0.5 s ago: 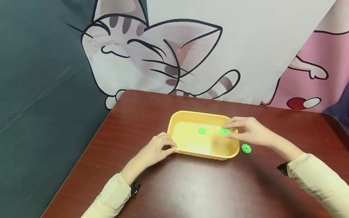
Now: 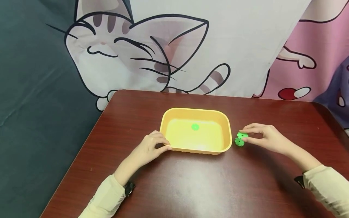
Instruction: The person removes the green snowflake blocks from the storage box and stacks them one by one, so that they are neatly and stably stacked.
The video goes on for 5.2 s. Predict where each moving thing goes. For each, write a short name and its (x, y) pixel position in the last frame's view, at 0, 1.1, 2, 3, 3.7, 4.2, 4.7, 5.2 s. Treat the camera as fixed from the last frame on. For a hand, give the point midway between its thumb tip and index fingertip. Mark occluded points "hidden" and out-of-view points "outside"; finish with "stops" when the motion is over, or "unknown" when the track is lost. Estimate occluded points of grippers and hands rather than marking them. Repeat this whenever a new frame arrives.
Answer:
green snowflake block: (243, 136) (239, 141) stops
right hand: (243, 138) (240, 143) (239, 139) (199, 126) (193, 130) (193, 131) (194, 131) (202, 129)

